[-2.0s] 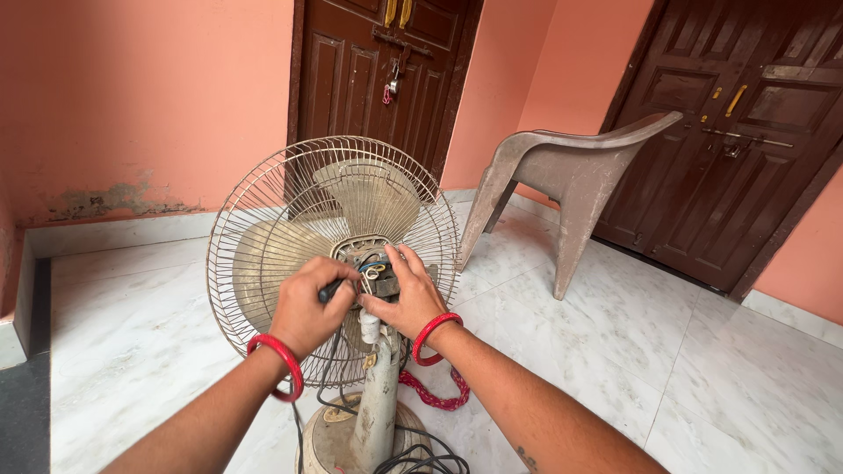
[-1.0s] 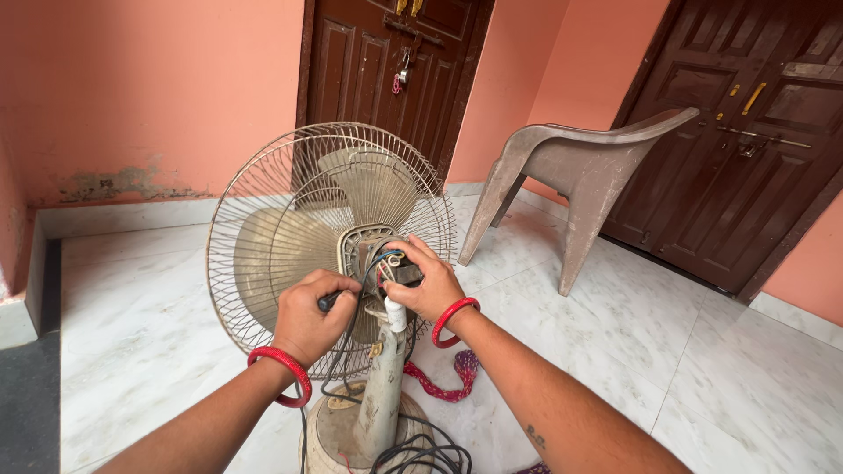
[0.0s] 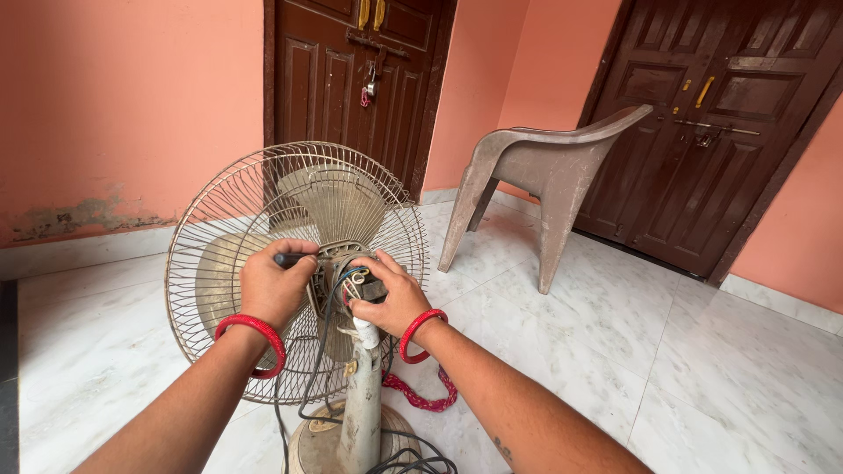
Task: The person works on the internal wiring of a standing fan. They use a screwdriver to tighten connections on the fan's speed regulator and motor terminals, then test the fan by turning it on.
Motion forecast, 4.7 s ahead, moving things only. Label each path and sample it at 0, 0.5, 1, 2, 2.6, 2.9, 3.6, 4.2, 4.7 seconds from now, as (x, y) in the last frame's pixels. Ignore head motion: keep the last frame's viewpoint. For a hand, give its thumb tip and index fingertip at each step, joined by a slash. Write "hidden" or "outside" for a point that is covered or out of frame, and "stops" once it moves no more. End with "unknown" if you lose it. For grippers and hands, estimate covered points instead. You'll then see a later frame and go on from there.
black-handled screwdriver: (294, 258) (278, 259) (286, 261) (299, 248) (294, 247) (291, 247) (308, 238) (295, 251) (299, 255)
left hand: (312, 259)/(313, 250) (305, 253)/(305, 248) (314, 258)/(313, 249) (319, 251)/(321, 247) (316, 254)/(319, 245) (319, 249)/(320, 242) (332, 246)/(334, 241) (320, 255)/(325, 249) (320, 258)/(323, 249)

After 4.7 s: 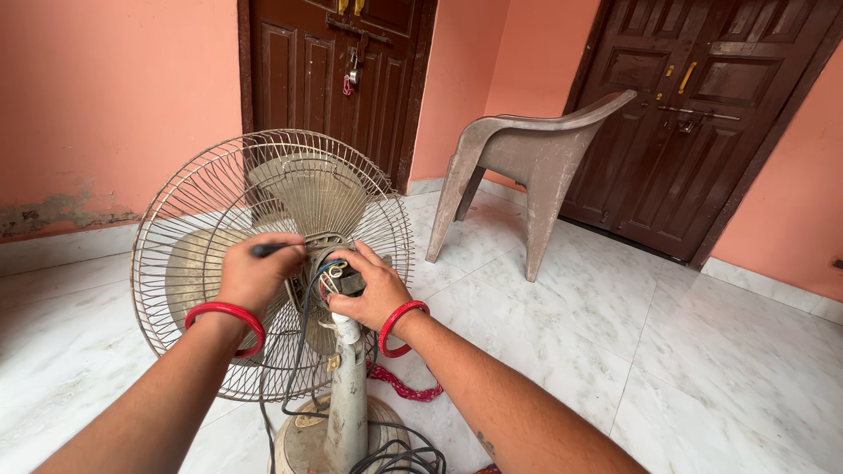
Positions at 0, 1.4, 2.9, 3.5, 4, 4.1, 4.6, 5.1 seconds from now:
black-handled screwdriver: (275, 248) (263, 218) (304, 269) (251, 275) (269, 274) (270, 274) (291, 271) (286, 277)
left hand: (298, 250)/(301, 241) (283, 226)/(281, 226) (332, 287)/(304, 304) (283, 288)/(274, 305) (295, 289)/(272, 310) (295, 289)/(274, 311) (328, 279)/(293, 292) (326, 281)/(297, 307)
right hand: (332, 301)/(330, 256) (333, 301)/(330, 256) (370, 260)/(362, 259) (320, 296)/(340, 271) (381, 270)/(403, 243) (389, 287)/(410, 251) (389, 299)/(395, 279) (399, 284)/(417, 260)

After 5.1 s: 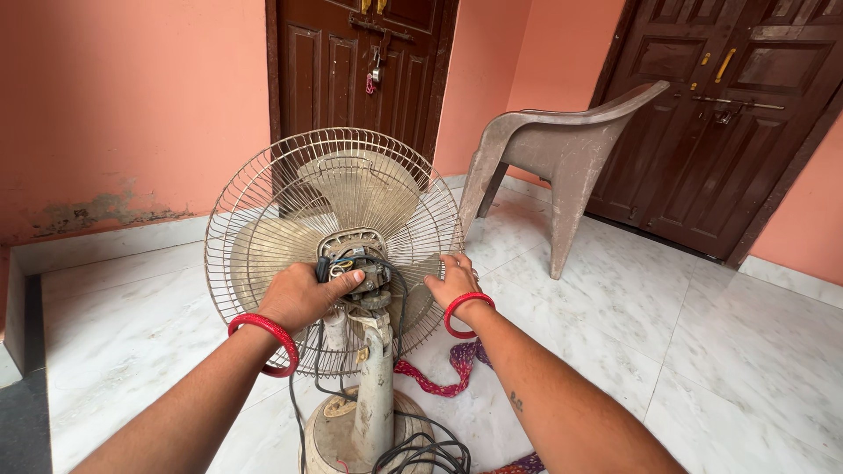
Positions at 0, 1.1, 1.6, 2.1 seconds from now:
black-handled screwdriver: (323, 271) (316, 269) (289, 266) (271, 256)
left hand: (361, 275)/(332, 300) (344, 268)/(325, 301) (322, 265)/(318, 286) (308, 253)/(294, 273)
right hand: (428, 279)/(445, 256) (443, 278)/(451, 249) (450, 274)/(464, 260) (443, 291)/(462, 287)

